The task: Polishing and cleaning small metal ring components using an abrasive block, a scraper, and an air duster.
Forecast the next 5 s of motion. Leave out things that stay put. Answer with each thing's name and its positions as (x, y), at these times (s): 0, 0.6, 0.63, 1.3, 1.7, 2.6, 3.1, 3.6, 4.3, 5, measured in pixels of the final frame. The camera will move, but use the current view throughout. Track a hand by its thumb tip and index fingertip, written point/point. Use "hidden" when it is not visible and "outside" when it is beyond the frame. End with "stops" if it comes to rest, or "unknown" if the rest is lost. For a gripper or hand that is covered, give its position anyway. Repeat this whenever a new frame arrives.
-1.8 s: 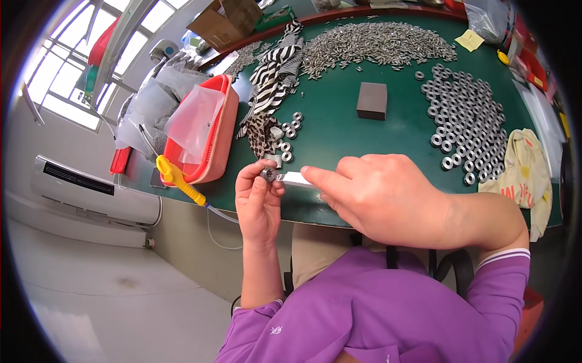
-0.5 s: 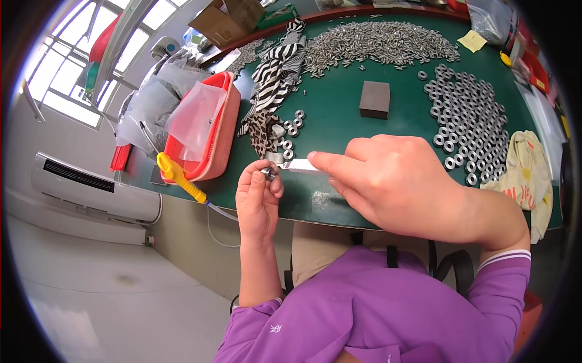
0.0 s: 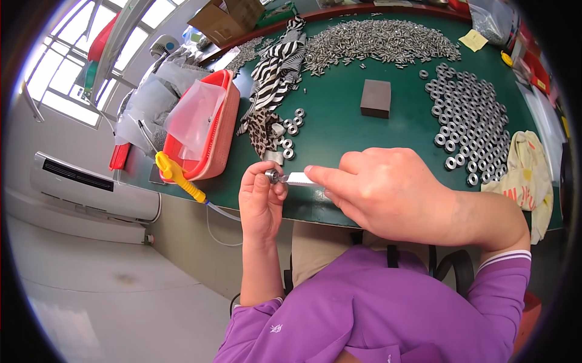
small metal ring: (271, 176) (277, 176) (277, 176) (260, 168) (259, 171) (266, 168) (266, 169) (276, 171) (261, 170) (270, 170)
white scraper knife: (307, 181) (329, 177) (329, 177) (331, 145) (338, 160) (321, 144) (307, 171) (303, 173) (329, 163) (298, 173)
left hand: (258, 176)/(268, 163) (261, 173)/(275, 165) (260, 172)/(275, 165) (245, 172)/(256, 157) (245, 174)/(256, 159) (251, 173)/(260, 158) (267, 179)/(249, 152) (279, 179)/(247, 145) (256, 173)/(240, 145) (266, 174)/(245, 145)
right hand: (345, 193)/(337, 182) (345, 194)/(327, 175) (344, 193)/(325, 174) (358, 153)/(347, 143) (360, 167)/(349, 154) (346, 156)/(335, 136) (342, 182)/(326, 163) (349, 191)/(331, 173) (346, 181)/(331, 165) (349, 189)/(328, 169)

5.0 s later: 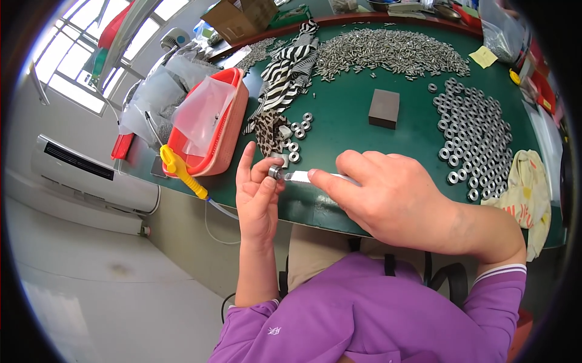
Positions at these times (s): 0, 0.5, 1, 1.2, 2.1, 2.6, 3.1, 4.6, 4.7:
small metal ring: (275, 172) (282, 174) (270, 173) (274, 173) (266, 168) (264, 172) (266, 171) (252, 169) (253, 170)
white scraper knife: (305, 177) (324, 177) (302, 178) (303, 180) (335, 125) (341, 157) (340, 157) (348, 148) (348, 148)
left hand: (272, 176)/(251, 145) (277, 176)/(256, 146) (258, 176)/(256, 150) (263, 176)/(259, 149) (258, 177)/(260, 159) (252, 177)/(259, 164) (253, 177)/(260, 163) (242, 174)/(251, 169) (243, 176)/(252, 170)
right hand: (353, 196)/(334, 176) (345, 192)/(339, 183) (350, 197)/(327, 174) (349, 200)/(326, 177) (356, 141)/(345, 121) (374, 173)/(353, 147) (375, 173)/(351, 149) (381, 161)/(357, 137) (379, 160)/(358, 138)

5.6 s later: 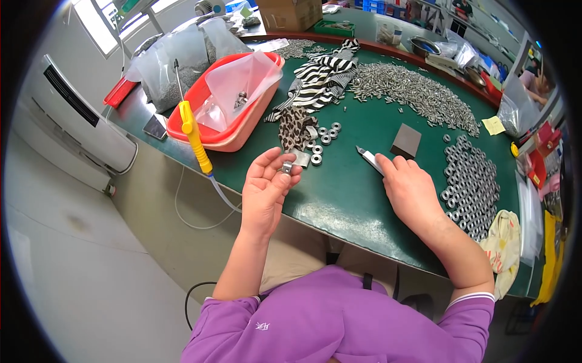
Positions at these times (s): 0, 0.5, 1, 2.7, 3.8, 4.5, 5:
small metal ring: (286, 168) (288, 171) (287, 169) (343, 181) (336, 180) (344, 188) (347, 194)
gray abrasive block: (406, 142) (406, 142) (406, 142) (367, 167) (353, 181) (358, 166) (353, 165)
left hand: (285, 174)/(277, 150) (294, 180)/(272, 147) (284, 173)/(272, 148) (346, 193)/(307, 135) (341, 192)/(308, 135) (346, 197)/(321, 142) (346, 203)/(320, 144)
right hand: (393, 181)/(384, 160) (393, 179)/(384, 157) (396, 181)/(384, 157) (377, 208)/(363, 134) (365, 218)/(358, 150) (367, 206)/(363, 140) (365, 198)/(363, 140)

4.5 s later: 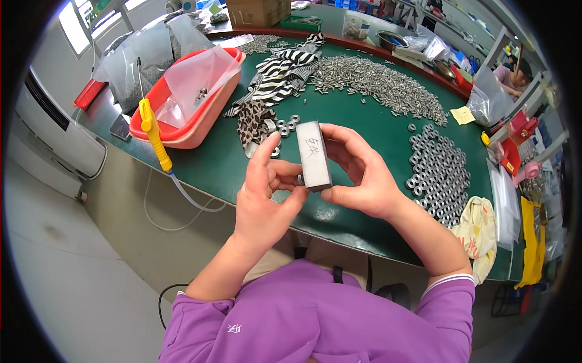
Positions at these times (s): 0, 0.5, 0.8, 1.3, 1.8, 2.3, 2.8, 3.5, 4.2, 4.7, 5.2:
small metal ring: (301, 179) (305, 186) (307, 190) (296, 180) (296, 176) hidden hidden hidden (269, 172) (172, 181) (136, 202)
gray abrasive block: (314, 156) (308, 155) (318, 133) (312, 145) (322, 135) (308, 150) (302, 153) (297, 163) (357, 136) stops
left hand: (304, 189)/(274, 133) (304, 195)/(274, 136) (305, 195)/(277, 141) (296, 182)/(281, 149) (298, 182)/(277, 143) (304, 182)/(276, 138) (295, 176)/(267, 136) (299, 185)/(273, 140) (263, 175)/(265, 147) (165, 186)/(165, 177) (132, 207)/(130, 193)
right hand: (325, 196)/(319, 129) (323, 188)/(319, 129) (324, 166)/(332, 115) (321, 174)/(323, 132) (327, 164)/(335, 121) (317, 180)/(323, 136) (312, 185)/(322, 141) (309, 197)/(313, 145) (361, 157)/(374, 119) (223, 173)/(209, 138) (152, 130)/(167, 120)

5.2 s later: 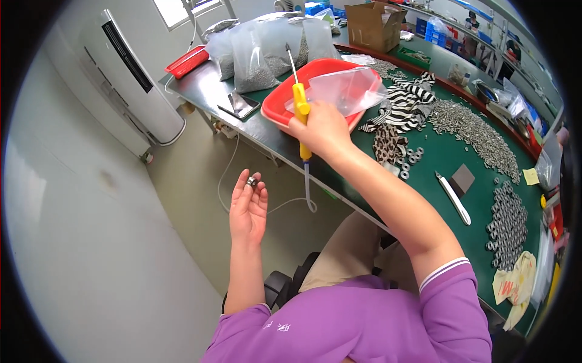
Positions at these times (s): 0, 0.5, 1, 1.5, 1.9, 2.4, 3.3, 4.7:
small metal ring: (252, 181) (230, 186) (227, 186) (235, 181) (241, 185) (249, 180) (248, 179) (260, 181)
yellow air duster gun: (302, 111) (303, 236) (311, 237) (315, 239) (319, 239) (317, 242) (328, 241) (324, 240)
left hand: (246, 185)/(245, 171) (223, 190)/(227, 182) (219, 188)/(226, 182) (238, 184)/(225, 173) (245, 187)/(228, 172) (240, 179)/(250, 174) (241, 178)/(248, 172) (255, 180)/(255, 174)
right hand: (294, 120)/(308, 115) (302, 247)/(309, 231) (316, 250)/(323, 237) (318, 249)/(328, 240) (323, 249)/(333, 241) (323, 253)/(331, 238) (332, 250)/(340, 239) (329, 250)/(335, 239)

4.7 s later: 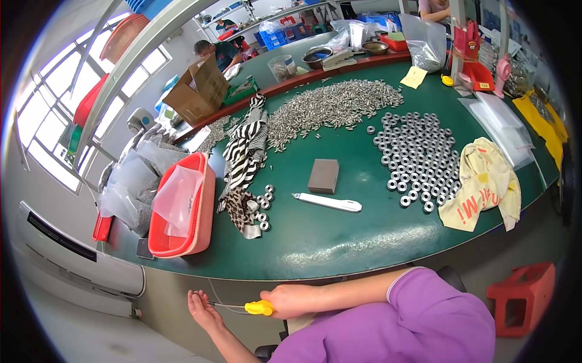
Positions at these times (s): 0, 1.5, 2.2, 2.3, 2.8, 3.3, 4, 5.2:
small metal ring: (197, 293) (185, 305) (175, 309) (177, 310) (186, 309) (178, 265) (170, 184) hidden
yellow air duster gun: (260, 309) (221, 306) (165, 234) (165, 236) (154, 249) stops
left hand: (192, 296)/(191, 290) (178, 310)/(179, 299) (177, 315)/(166, 304) (182, 313)/(161, 304) (196, 309)/(158, 309) (176, 270)/(172, 258) (176, 187)/(169, 183) (252, 225)/(253, 214)
right hand: (269, 313)/(269, 301) (221, 319)/(217, 298) (156, 249)/(169, 231) (161, 257)/(170, 237) (230, 267)/(191, 258) (335, 296)/(317, 300) (334, 300)/(327, 300) (328, 308)/(324, 306)

